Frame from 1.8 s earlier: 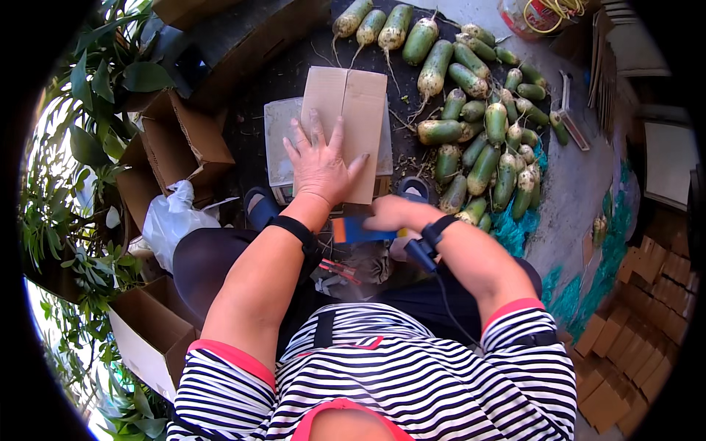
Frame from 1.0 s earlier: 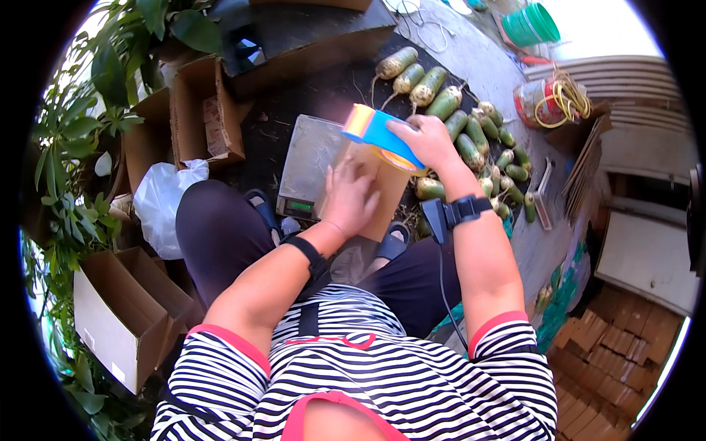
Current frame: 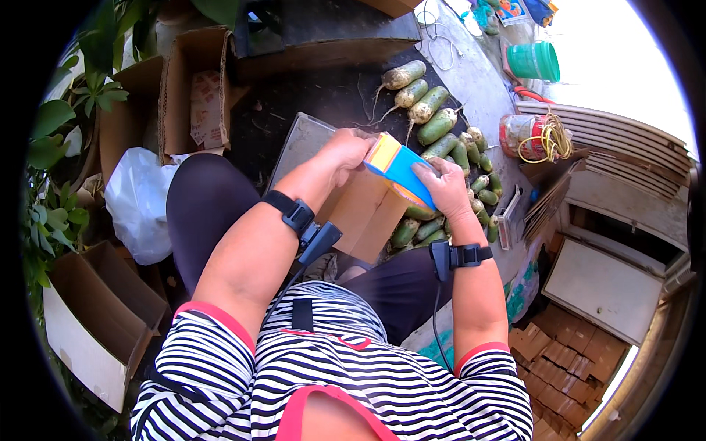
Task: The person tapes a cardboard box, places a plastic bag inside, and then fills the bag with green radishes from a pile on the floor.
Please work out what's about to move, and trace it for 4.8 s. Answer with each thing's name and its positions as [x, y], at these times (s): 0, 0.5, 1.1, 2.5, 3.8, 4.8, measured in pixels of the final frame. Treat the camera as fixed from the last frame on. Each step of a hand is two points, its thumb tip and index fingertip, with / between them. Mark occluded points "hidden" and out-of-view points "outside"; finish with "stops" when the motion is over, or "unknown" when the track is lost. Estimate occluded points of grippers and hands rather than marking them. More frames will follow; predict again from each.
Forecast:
closed cardboard box: [365, 212] [365, 212] [369, 201] [383, 197] [386, 201] [363, 195]
blue and orange tape dispenser: [402, 171] [415, 181] [408, 181] [428, 207] [406, 196] [383, 225]
left hand: [379, 140]/[378, 143] [336, 131]/[337, 136] [356, 150]/[348, 146] [381, 240]/[390, 220] [413, 178]/[415, 178] [396, 147]/[391, 140]
right hand: [413, 169]/[418, 171] [423, 179]/[436, 184] [417, 178]/[430, 180] [434, 208]/[437, 209] [414, 200]/[413, 203] [389, 224]/[389, 223]

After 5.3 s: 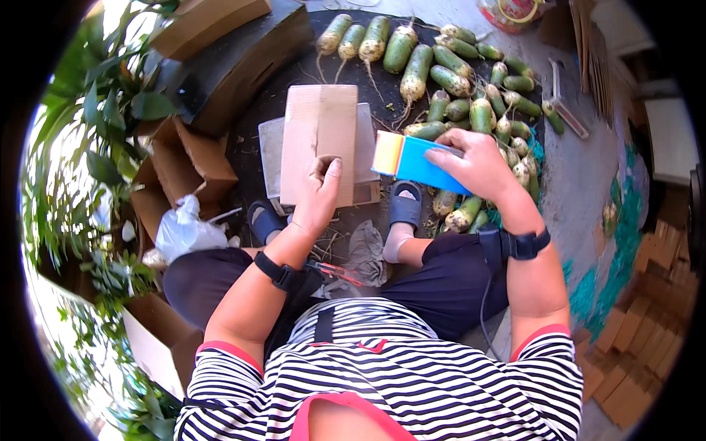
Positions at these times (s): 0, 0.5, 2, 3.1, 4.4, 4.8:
blue and orange tape dispenser: [419, 161] [398, 214] [394, 181] [395, 188] [389, 168] [390, 127]
left hand: [341, 165]/[340, 160] [321, 188]/[361, 200] [289, 166]/[287, 170] [352, 202]/[306, 161] [324, 250]/[308, 224] [325, 201]/[329, 205]
right hand: [430, 156]/[439, 147] [412, 207]/[412, 191] [401, 178]/[405, 167] [403, 185]/[411, 172] [387, 140]/[389, 130] [376, 106]/[378, 100]

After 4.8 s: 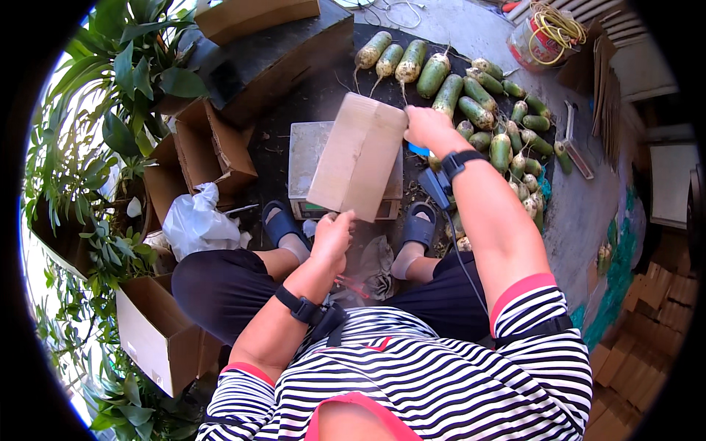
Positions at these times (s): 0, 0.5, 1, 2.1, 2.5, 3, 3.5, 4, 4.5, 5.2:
closed cardboard box: [356, 157] [364, 155] [360, 160] [360, 160] [354, 167] [356, 167] [339, 163] [352, 150] [371, 148] [413, 145]
blue and orange tape dispenser: [419, 149] [421, 226] [399, 220] [347, 149] [348, 151] [348, 151] [347, 151] [437, 159] [438, 162] [474, 169]
left hand: [351, 211]/[352, 215] [301, 159]/[307, 163] [335, 186]/[362, 202] [290, 156]/[293, 159] [317, 167]/[313, 166] [323, 159]/[323, 163] [320, 128]/[310, 122] [313, 132]/[299, 121] [374, 138]/[363, 115] [411, 178]/[413, 144]
right hand: [410, 127]/[411, 122] [419, 225]/[426, 208] [416, 224]/[410, 202] [341, 142]/[353, 128] [343, 142]/[352, 130] [344, 142]/[354, 130] [344, 144]/[356, 131] [443, 154]/[446, 141] [447, 159]/[448, 146] [490, 169]/[489, 157]

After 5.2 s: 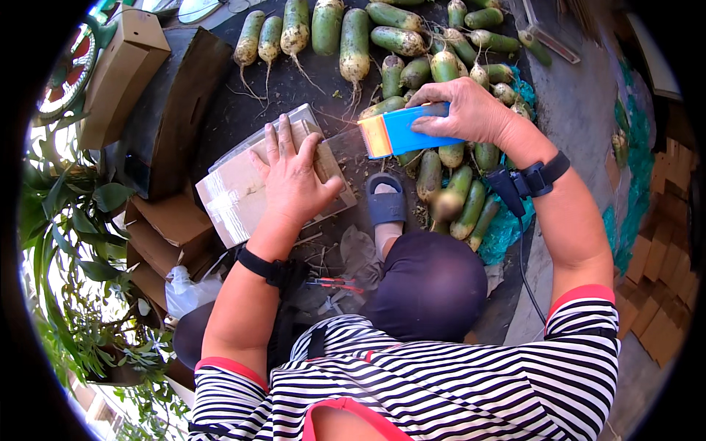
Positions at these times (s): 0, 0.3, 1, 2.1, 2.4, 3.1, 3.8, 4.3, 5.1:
closed cardboard box: [270, 187] [303, 166] [316, 160] [303, 165] [304, 168] [267, 189] [272, 182] [326, 187] [534, 392]
blue and orange tape dispenser: [406, 130] [435, 130] [373, 151] [346, 238] stops
left hand: [331, 178]/[316, 137] [323, 177]/[314, 140] [324, 175]/[317, 133] [304, 168]/[306, 142] [302, 166]/[307, 142] [203, 209]/[185, 194] [198, 178]/[226, 173] [214, 152]/[234, 127] [505, 353]/[501, 326]
right hand: [424, 126]/[419, 107] [448, 127]/[446, 109] [337, 166]/[338, 164] [313, 129]/[312, 117] [321, 133]/[321, 122] [349, 160]/[346, 144] [294, 178]/[324, 149] [378, 216]/[394, 175] [500, 339]/[506, 337]

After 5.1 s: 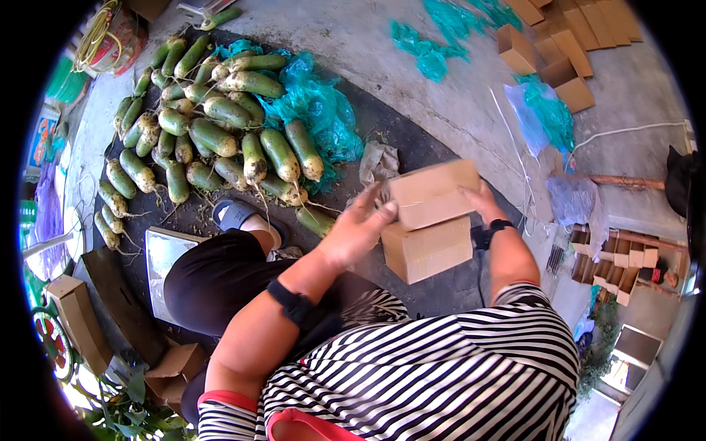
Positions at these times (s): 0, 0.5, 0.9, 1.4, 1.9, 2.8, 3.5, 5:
closed cardboard box: [435, 194] [288, 264] hidden hidden hidden hidden hidden hidden
open cardboard box: hidden hidden outside outside outside [137, 412] [135, 294] [141, 337]
left hand: [389, 201]/[374, 184] [194, 284]/[194, 251] [171, 391]/[164, 379] outside outside [112, 380]/[109, 377] [164, 396]/[158, 398] [310, 342]/[308, 340]
right hand: [461, 188]/[471, 180] [437, 145]/[443, 142] [123, 160]/[120, 156] [162, 274]/[155, 266] [161, 271]/[157, 265] [112, 268]/[110, 264] [124, 202]/[131, 201] [121, 225]/[125, 212]

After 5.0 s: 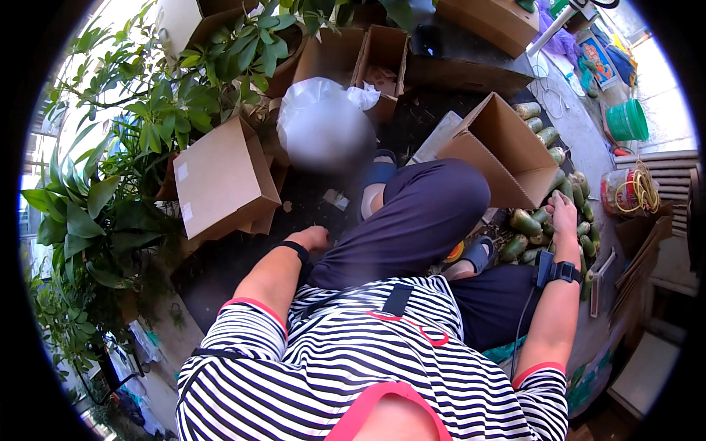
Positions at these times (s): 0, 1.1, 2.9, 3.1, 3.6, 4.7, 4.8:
translucent white plastic bag: hidden [374, 115] [516, 161] [475, 238] [462, 250] [480, 233] [490, 228]
left hand: [328, 248]/[324, 240] [376, 122]/[363, 103] [508, 93]/[495, 88] [512, 232]/[517, 224] [480, 234]/[488, 224] [470, 203]/[476, 206] [475, 212]/[473, 211]
right hand: [554, 191]/[553, 191] [392, 100]/[386, 107] [564, 207]/[560, 192] [551, 231]/[563, 194] [500, 235]/[499, 233] [501, 239]/[499, 239] [522, 240]/[522, 242]

